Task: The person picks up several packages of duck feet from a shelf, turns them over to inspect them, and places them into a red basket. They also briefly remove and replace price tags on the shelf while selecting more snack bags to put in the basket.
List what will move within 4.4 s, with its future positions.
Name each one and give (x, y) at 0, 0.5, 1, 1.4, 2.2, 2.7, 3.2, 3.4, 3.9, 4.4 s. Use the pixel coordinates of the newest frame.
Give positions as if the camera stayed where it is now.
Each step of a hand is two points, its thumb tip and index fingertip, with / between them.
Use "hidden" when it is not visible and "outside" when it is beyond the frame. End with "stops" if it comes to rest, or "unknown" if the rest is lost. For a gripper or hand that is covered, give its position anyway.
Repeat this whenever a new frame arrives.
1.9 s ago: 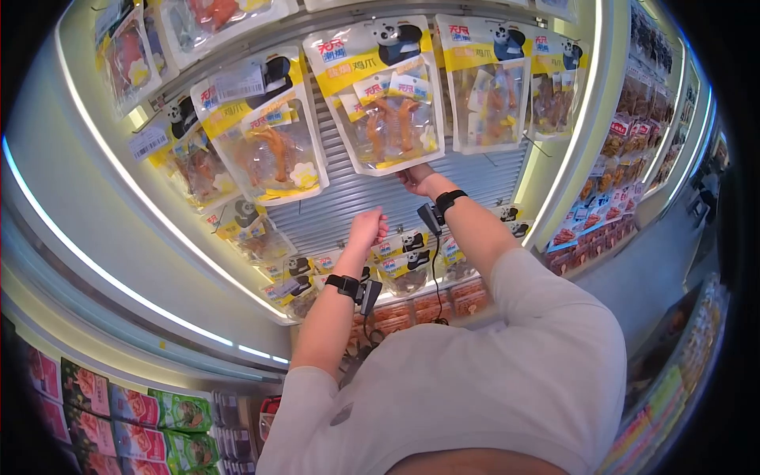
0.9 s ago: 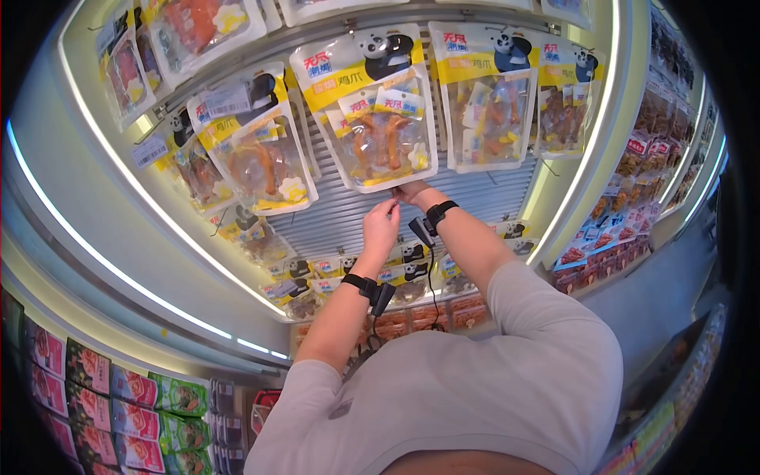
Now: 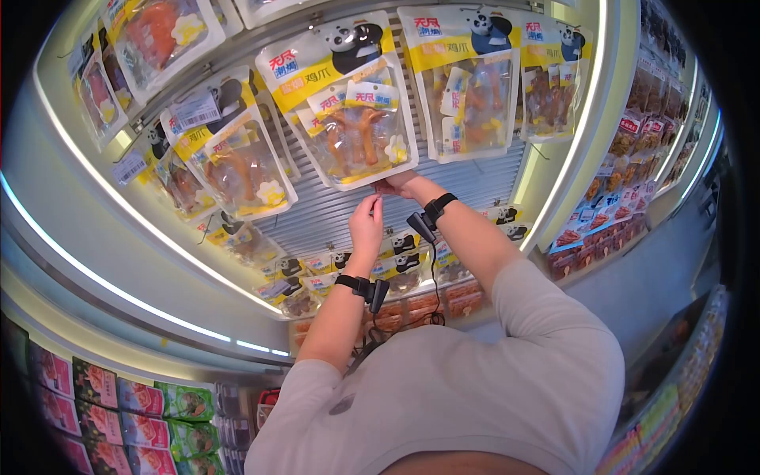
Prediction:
left hand: (380, 200)/(378, 196) (379, 199)/(378, 195) (379, 199)/(377, 195) (378, 206)/(374, 193) (487, 182)/(481, 169) (483, 175)/(480, 170) (483, 178)/(480, 171) (482, 184)/(476, 173) (461, 225)/(455, 217) (404, 347)/(401, 343)
right hand: (373, 171)/(372, 176) (366, 168)/(364, 172) (368, 169)/(366, 173) (462, 178)/(456, 182) (463, 149)/(464, 152) (463, 148)/(464, 151) (479, 154)/(476, 160) (501, 164)/(497, 170) (533, 173)/(531, 177) (550, 228)/(547, 230)

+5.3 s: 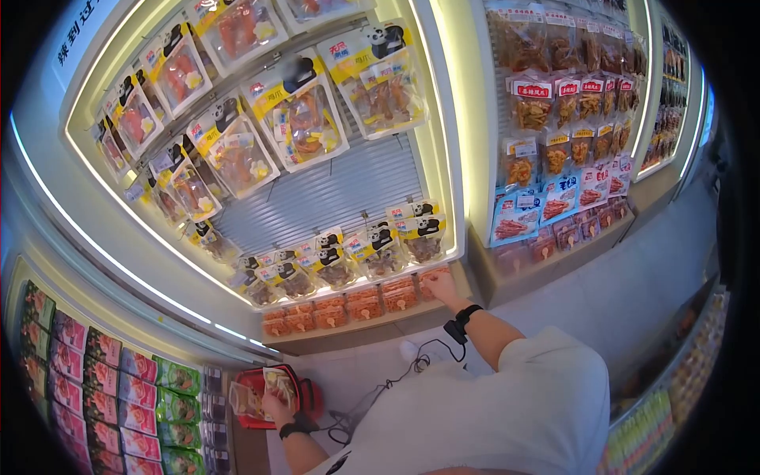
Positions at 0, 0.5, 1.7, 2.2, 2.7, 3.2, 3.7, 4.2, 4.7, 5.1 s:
yellow and white panda bag of duck feet: (280, 387) (280, 387) (280, 387) (280, 387) (271, 394) (286, 392) (271, 384) (233, 335) (217, 336) (203, 295)
left hand: (269, 389)/(271, 387) (260, 384)/(264, 383) (259, 351)/(262, 350) (271, 401)/(273, 400) (253, 410)/(259, 412) (269, 410)/(268, 414) (248, 389)/(251, 392) (189, 338)/(196, 341) (156, 351)/(157, 344) (163, 356)/(175, 347)
right hand: (424, 281)/(428, 285) (407, 180)/(416, 181) (392, 138)/(395, 124) (399, 174)/(417, 178) (391, 235)/(408, 238) (361, 307)/(375, 315) (304, 331)/(312, 334) (228, 345)/(215, 327) (162, 310)/(167, 310) (119, 278)/(124, 280)

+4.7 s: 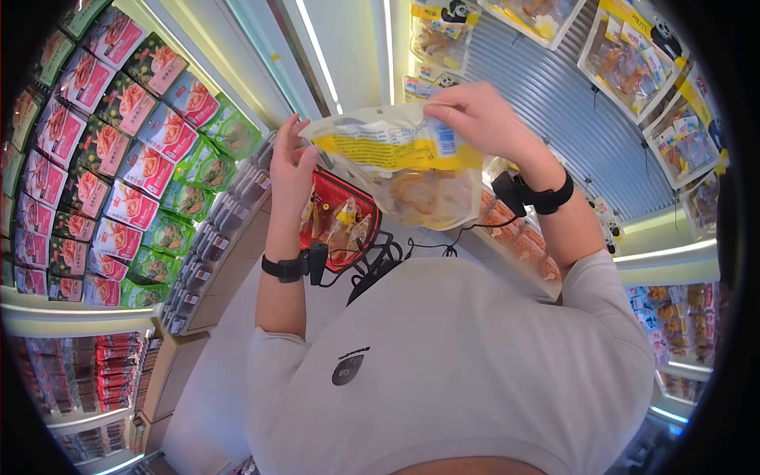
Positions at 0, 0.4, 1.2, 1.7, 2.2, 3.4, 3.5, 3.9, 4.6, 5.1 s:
yellow and white panda bag of duck feet: (404, 164) (454, 122) (396, 109) (444, 126) (464, 122) (489, 86) (493, 85) (499, 76) (507, 75) (505, 68)
left hand: (309, 141)/(308, 122) (358, 188)/(382, 174) (339, 143)/(351, 169) (450, 178)/(435, 185) (446, 130)/(431, 130) (427, 133)/(418, 135) (425, 134)/(416, 137) (417, 138)/(410, 142) (326, 159)/(330, 166) (298, 213)/(305, 219)
right hand: (437, 105)/(435, 108) outside (460, 137)/(450, 146) (466, 110)/(454, 115) (501, 116)/(492, 120) (529, 83)/(519, 82) (530, 80)/(521, 80) (536, 77)/(532, 78) (538, 82)/(533, 86) (543, 53)/(558, 46)

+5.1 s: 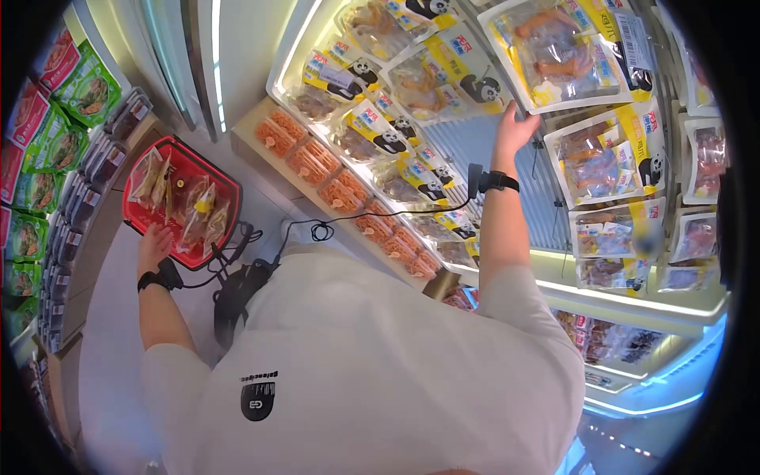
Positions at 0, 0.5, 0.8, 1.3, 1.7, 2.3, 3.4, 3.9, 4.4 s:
yellow and white panda bag of duck feet: (445, 81) (444, 80) (443, 79) (445, 80) (466, 83) stops
left hand: (153, 222)/(161, 224) (152, 261)/(161, 259) (161, 283)/(168, 278) (162, 289)/(169, 285) (152, 277)/(160, 273) (137, 271)/(145, 266) (144, 278)/(150, 274) (145, 300)/(153, 293) (133, 290)/(141, 284)
right hand: (512, 102)/(533, 103) (494, 83)/(504, 77) (492, 75)/(498, 73) (494, 77)/(501, 76) (473, 162)/(479, 158) (454, 218)/(452, 216) (405, 39)/(393, 41) outside outside

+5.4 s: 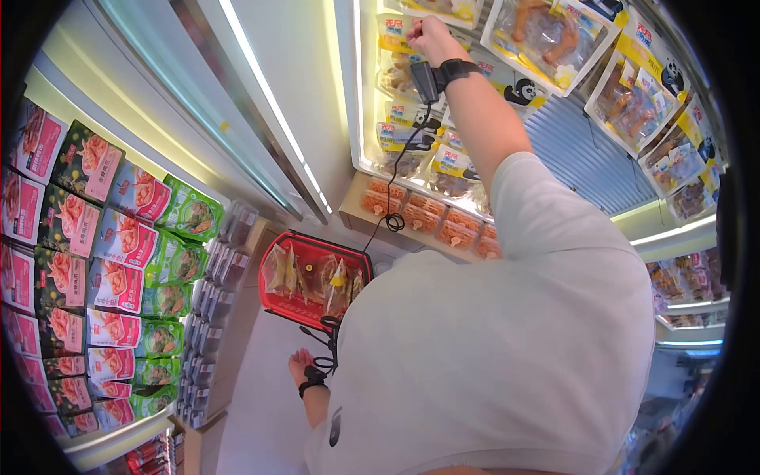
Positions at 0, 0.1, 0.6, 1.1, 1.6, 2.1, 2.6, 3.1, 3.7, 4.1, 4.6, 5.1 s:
left hand: (290, 356)/(297, 350) (291, 357)/(298, 351) (300, 360)/(306, 355) (315, 361)/(320, 355) (316, 366)/(321, 361) (306, 367)/(311, 361) (302, 362)/(308, 357) (301, 364)/(307, 359) (305, 360)/(308, 357) (312, 351)/(318, 346) (297, 352)/(303, 346) (299, 358)/(306, 353)
right hand: (420, 24)/(416, 18) (420, 23)/(415, 18) (409, 30)/(409, 35) (425, 23)/(422, 23) (417, 32)/(418, 29) (421, 36)/(420, 37) (430, 24)/(427, 26) (416, 42)/(416, 50) (415, 41)/(413, 49) (415, 44)/(411, 56) (411, 41)/(407, 44) (410, 40)/(406, 44)

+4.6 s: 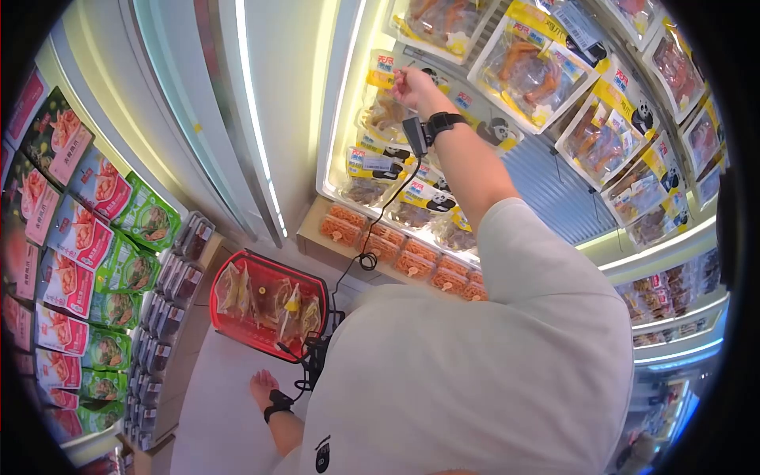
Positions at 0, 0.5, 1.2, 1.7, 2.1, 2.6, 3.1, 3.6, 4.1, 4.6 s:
left hand: (251, 377)/(258, 372) (254, 384)/(261, 378) (249, 382)/(255, 376) (242, 379)/(248, 373) (256, 364)/(263, 361) (303, 332)/(306, 330) (314, 347)/(313, 345) (251, 330)/(254, 332) (262, 315)/(264, 317) (307, 321)/(302, 322)
right hand: (401, 69)/(396, 71) (399, 68)/(395, 71) (410, 90)/(402, 95) (444, 242)/(444, 246) (475, 314)/(475, 314) (506, 324)/(501, 327) (506, 342)/(502, 344) (489, 337)/(486, 339) (493, 374)/(493, 372) (492, 357)/(490, 360)

